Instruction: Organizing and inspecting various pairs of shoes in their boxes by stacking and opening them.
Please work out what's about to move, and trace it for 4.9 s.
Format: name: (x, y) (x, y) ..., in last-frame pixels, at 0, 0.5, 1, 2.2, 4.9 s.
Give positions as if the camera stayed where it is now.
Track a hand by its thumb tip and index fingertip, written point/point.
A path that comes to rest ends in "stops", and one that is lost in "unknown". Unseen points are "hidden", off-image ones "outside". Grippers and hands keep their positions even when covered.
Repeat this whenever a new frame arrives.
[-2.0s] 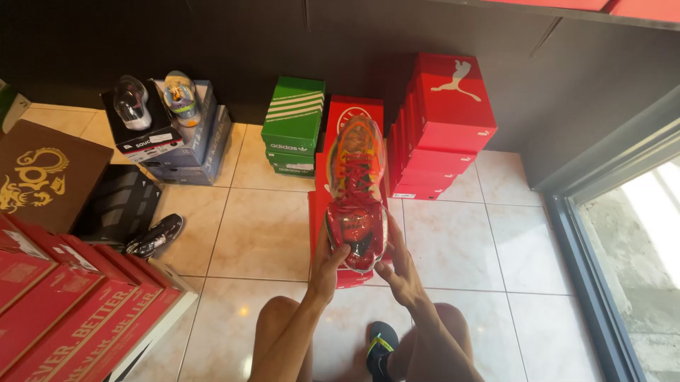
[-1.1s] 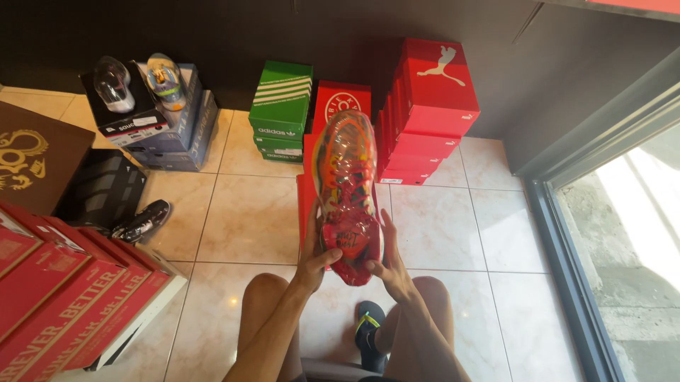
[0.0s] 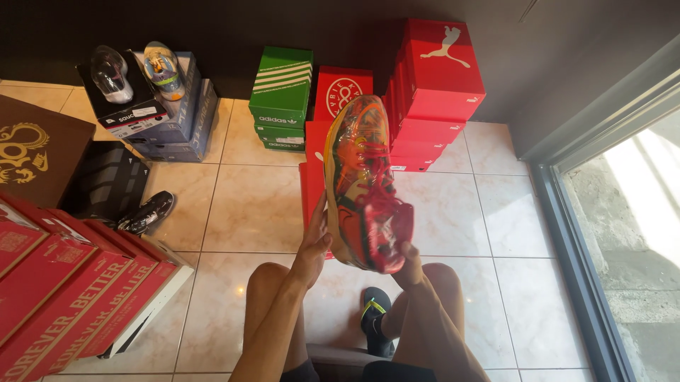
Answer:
red and orange plastic-wrapped sneaker: (365, 187) (343, 195) (316, 200) (351, 182) (474, 2)
left hand: (330, 233)/(325, 191) (294, 218)/(319, 207) (276, 208)/(308, 196) (344, 237)/(323, 184) unknown
right hand: (409, 241)/(383, 230) (391, 274)/(375, 209) (419, 248)/(381, 229) (379, 261)/(383, 208) (464, 51)/(483, 17)

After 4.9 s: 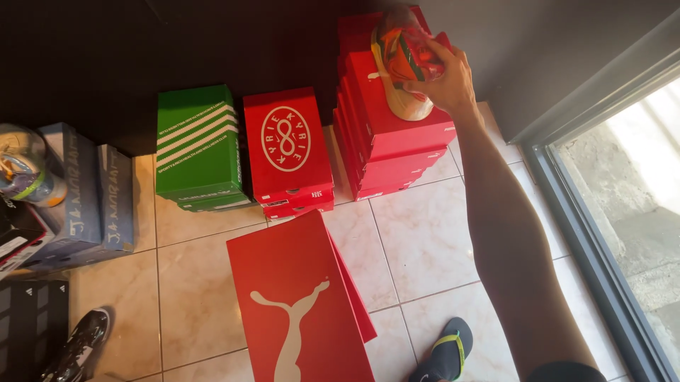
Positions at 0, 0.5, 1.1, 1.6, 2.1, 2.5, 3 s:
red and orange plastic-wrapped sneaker: (407, 62) (402, 72) (383, 98) stops
red Puma shoebox: (297, 313) (297, 313) (297, 313) (228, 321) (237, 316) (237, 296) (234, 294)
right hand: (409, 91)/(427, 46) (396, 92)/(444, 37) (321, 332)/(335, 291) (289, 342)/(300, 309) (311, 340)/(304, 306) (310, 314)/(311, 287) (311, 308)/(310, 281)

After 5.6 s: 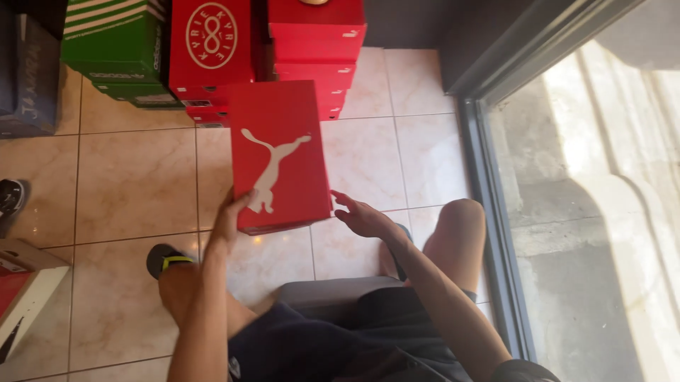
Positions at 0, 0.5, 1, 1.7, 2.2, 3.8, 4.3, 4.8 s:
red Puma shoebox: (279, 155) (272, 148) (272, 140) (267, 138) (383, 100) (402, 39) (400, 64) (399, 61)
left hand: (260, 190)/(249, 176) (257, 175)/(238, 173) (243, 208)/(246, 196) (238, 185)/(229, 174) (324, 142)/(300, 129) unknown
right hand: (337, 218)/(331, 193) (360, 233)/(355, 214) (298, 221)/(307, 183) (304, 209)/(319, 170) (387, 175)/(396, 162) (409, 125)/(412, 133) (416, 137)/(419, 143) (418, 137)/(415, 150)

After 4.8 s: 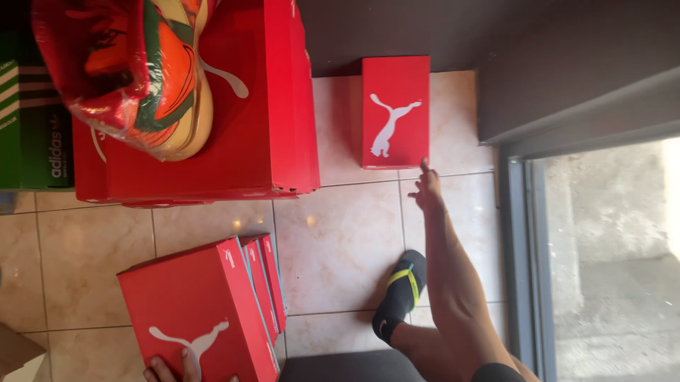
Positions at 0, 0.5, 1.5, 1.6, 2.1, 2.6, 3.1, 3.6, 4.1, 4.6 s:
red Puma shoebox: (191, 316) (198, 303) (333, 255) (357, 218) (393, 116) (395, 68) (386, 62) (394, 53) stops
red Puma shoebox: hidden hidden (195, 274) (195, 274) (195, 274) (195, 274) (195, 274) (195, 274) (195, 274) (234, 270)
left hand: (220, 356)/(187, 349) (198, 332)/(139, 319) (306, 317)/(280, 274) (305, 315)/(280, 268) (228, 317)/(181, 292) (212, 325)/(169, 298) (198, 329)/(176, 291) (196, 326)/(174, 291) (197, 315)/(180, 293) (227, 311)/(225, 305)
right hand: (427, 158)/(421, 166) (334, 262)/(337, 248) (366, 282)/(381, 271) (386, 255)/(400, 248) (411, 160)/(406, 156) (414, 119)/(403, 121) (409, 112)/(403, 114) (414, 108)/(406, 108) (413, 102)/(393, 108) (296, 279)/(304, 257)

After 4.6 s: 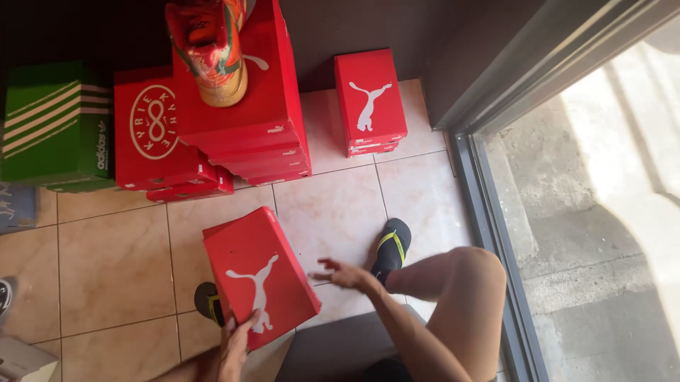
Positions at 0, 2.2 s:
red Puma shoebox: (260, 278) (375, 108)
left hand: (256, 314)/(253, 312) (239, 309)/(225, 301)
right hand: (315, 273)/(318, 261) (361, 208)/(358, 204)

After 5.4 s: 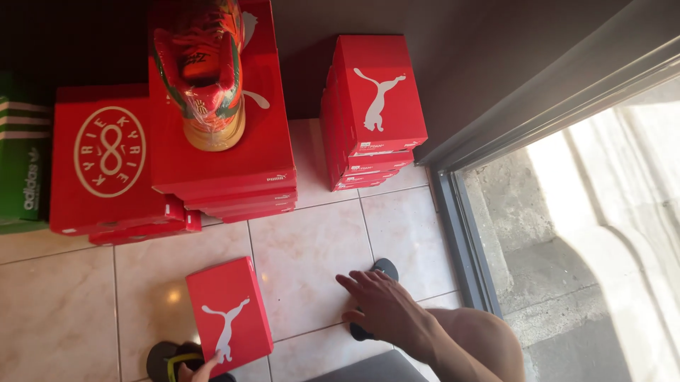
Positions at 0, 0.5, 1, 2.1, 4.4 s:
red Puma shoebox: hidden hidden (263, 317) (421, 93) (348, 42)
right hand: (344, 317)/(339, 277) (348, 333)/(344, 294) (348, 343)/(344, 302) (455, 149)/(435, 134) (424, 144)/(417, 131)

